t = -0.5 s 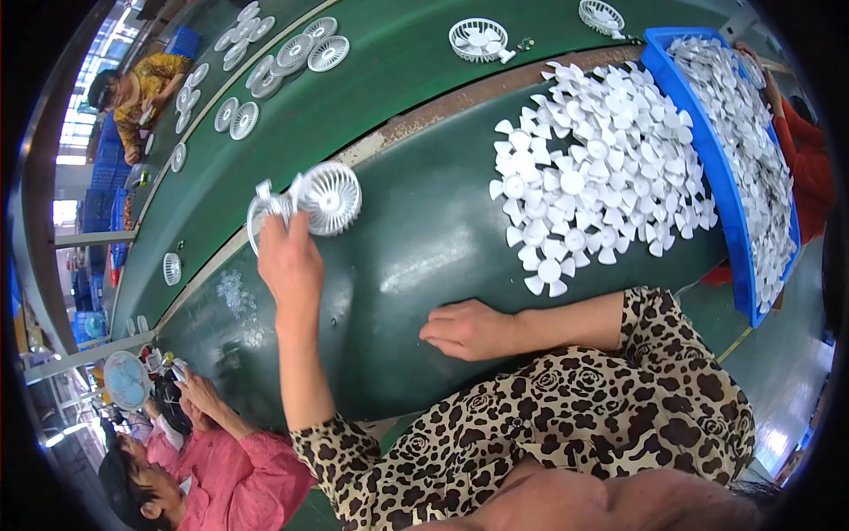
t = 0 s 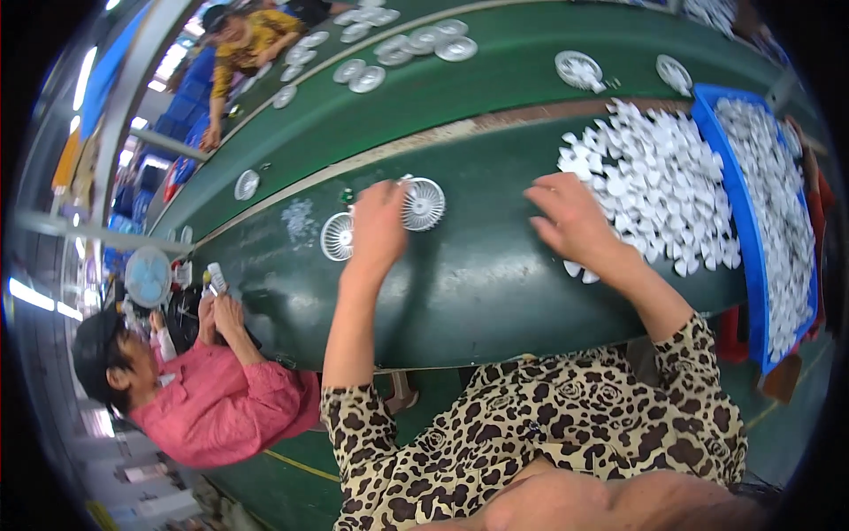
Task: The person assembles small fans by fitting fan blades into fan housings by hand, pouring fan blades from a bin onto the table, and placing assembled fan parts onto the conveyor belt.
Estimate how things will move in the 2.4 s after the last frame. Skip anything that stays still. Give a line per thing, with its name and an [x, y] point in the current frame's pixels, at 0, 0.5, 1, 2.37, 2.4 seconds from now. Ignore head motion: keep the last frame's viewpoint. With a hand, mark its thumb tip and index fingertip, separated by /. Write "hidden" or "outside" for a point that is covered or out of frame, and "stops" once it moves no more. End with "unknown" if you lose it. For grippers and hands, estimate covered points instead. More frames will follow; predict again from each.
white round fan housing with wired circuit board: [421, 204] [453, 173] [447, 201] [442, 221] [443, 223]
white plastic fan blade: hidden hidden [522, 220] [442, 217] [443, 218]
left hand: [395, 210]/[406, 183] [433, 172]/[429, 168] [444, 199]/[447, 191] [435, 217]/[432, 204] [439, 217]/[436, 204]
right hand: [541, 226]/[534, 201] [583, 168]/[586, 164] [531, 216]/[530, 203] [448, 231]/[455, 204] [452, 230]/[461, 205]

